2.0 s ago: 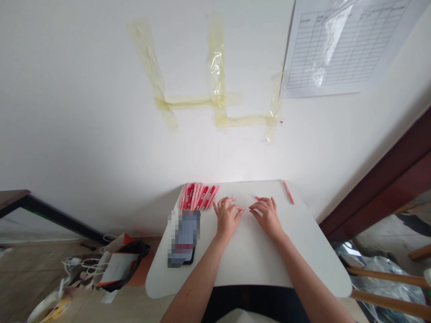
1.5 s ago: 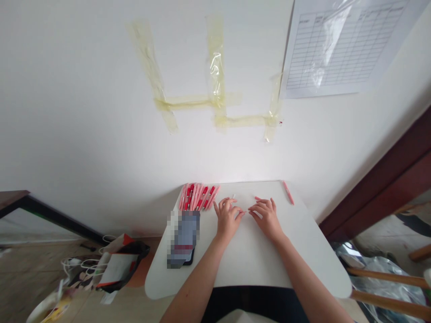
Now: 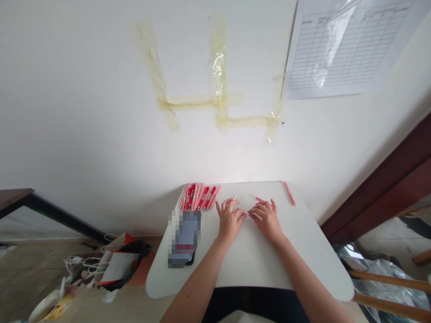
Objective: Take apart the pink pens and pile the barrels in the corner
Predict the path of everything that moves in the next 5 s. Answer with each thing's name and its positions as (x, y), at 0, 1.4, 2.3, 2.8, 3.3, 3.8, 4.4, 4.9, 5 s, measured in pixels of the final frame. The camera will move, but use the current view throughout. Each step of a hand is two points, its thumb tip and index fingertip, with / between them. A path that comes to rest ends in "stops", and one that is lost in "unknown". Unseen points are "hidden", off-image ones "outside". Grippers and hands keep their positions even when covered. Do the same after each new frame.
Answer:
pink pen barrel: (261, 200) (261, 200) (261, 200) (264, 201) (262, 203) (256, 206) stops
left hand: (246, 215)/(244, 216) (245, 214)/(246, 214) (246, 215)/(246, 214) (242, 211)/(242, 211) (238, 208)/(238, 208) stops
right hand: (251, 214)/(248, 213) (251, 213)/(249, 213) (250, 212)/(248, 211) (267, 207)/(264, 199) (267, 204)/(264, 203) (262, 206)/(258, 204) stops

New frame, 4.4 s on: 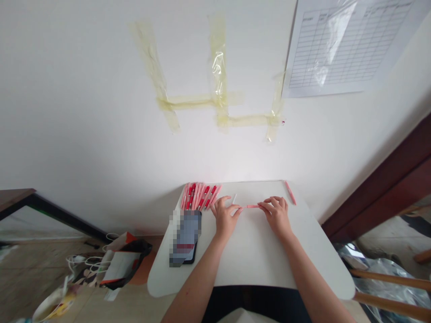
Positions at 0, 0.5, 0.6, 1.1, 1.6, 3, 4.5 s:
right hand: (262, 206)/(258, 204) (262, 206)/(258, 204) (263, 205)/(260, 203) (266, 206)/(263, 205) (252, 211)/(249, 206) (252, 212)/(249, 210) (251, 211)/(248, 211)

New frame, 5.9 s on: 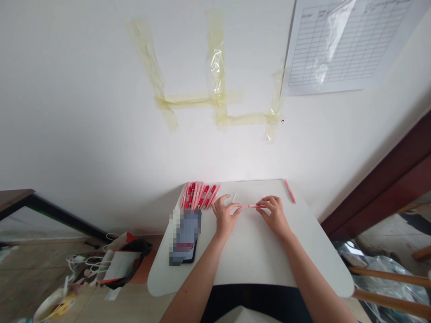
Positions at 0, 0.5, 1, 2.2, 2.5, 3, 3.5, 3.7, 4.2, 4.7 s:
pink pen barrel: (256, 205) (253, 209) (251, 209) (256, 208) (256, 209) (256, 209) (248, 214) (248, 214) (249, 209) (246, 206)
left hand: (241, 208)/(241, 206) (243, 209)/(244, 208) (243, 209)/(245, 206) (232, 209)/(230, 206) (230, 207)/(229, 208) (239, 210)/(238, 206) (246, 214)/(246, 210) (245, 214)/(247, 209) (245, 214)/(247, 210) (243, 212)/(246, 209)
right hand: (258, 208)/(256, 205) (254, 211)/(253, 208) (251, 213)/(252, 211) (256, 209)/(253, 206) (256, 209)/(253, 206) (255, 210)/(253, 206) (250, 215)/(248, 211) (250, 215)/(248, 211) (252, 212)/(251, 207) (255, 212)/(256, 195)

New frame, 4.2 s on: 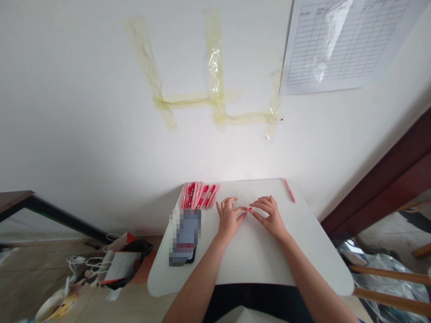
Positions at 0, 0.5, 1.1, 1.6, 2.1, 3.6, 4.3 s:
pink pen barrel: (249, 209) (246, 206) (247, 205) (249, 210) (248, 211) (261, 203) (257, 206)
thin white pen refill: (236, 197) (235, 198) (235, 198) (235, 198) (235, 198) (242, 201) (245, 206)
left hand: (245, 214)/(247, 210) (242, 211)/(245, 209) (242, 211)/(244, 210) (244, 211)/(247, 207) (243, 212)/(245, 207) (235, 204)/(237, 202) (238, 208)/(241, 208)
right hand: (252, 212)/(250, 207) (255, 211)/(256, 194) (254, 211)/(253, 195) (252, 213)/(248, 209) (251, 214)/(246, 209) (260, 204)/(257, 200) (256, 208)/(252, 204)

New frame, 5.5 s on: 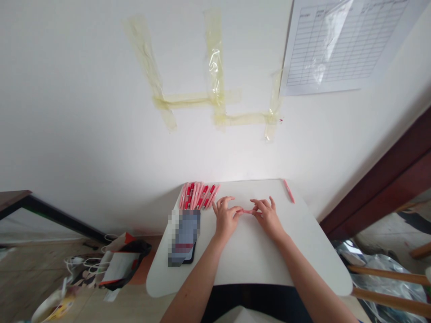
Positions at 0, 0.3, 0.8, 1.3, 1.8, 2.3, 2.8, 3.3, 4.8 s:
right hand: (253, 210)/(249, 201) (254, 209)/(251, 204) (254, 208)/(253, 205) (254, 208)/(255, 207) (255, 207)/(255, 208) (257, 206)/(256, 211) (255, 207)/(255, 211) (259, 205)/(257, 205) (260, 203)/(261, 211)

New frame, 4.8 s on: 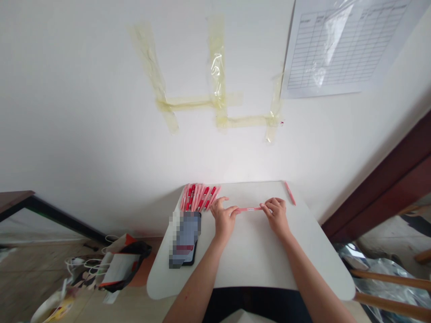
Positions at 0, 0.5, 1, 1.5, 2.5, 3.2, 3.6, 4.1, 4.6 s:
pink pen barrel: (251, 209) (254, 206) (274, 211) (272, 211) (273, 210) (273, 202) (276, 187) (272, 190) (274, 191)
right hand: (261, 205)/(263, 213) (267, 200)/(266, 202) (290, 197)/(287, 202) (289, 201)/(289, 206) (288, 200)/(287, 205) (273, 200)/(279, 195) (273, 191)/(272, 189) (274, 193)/(273, 194) (280, 197)/(283, 198)

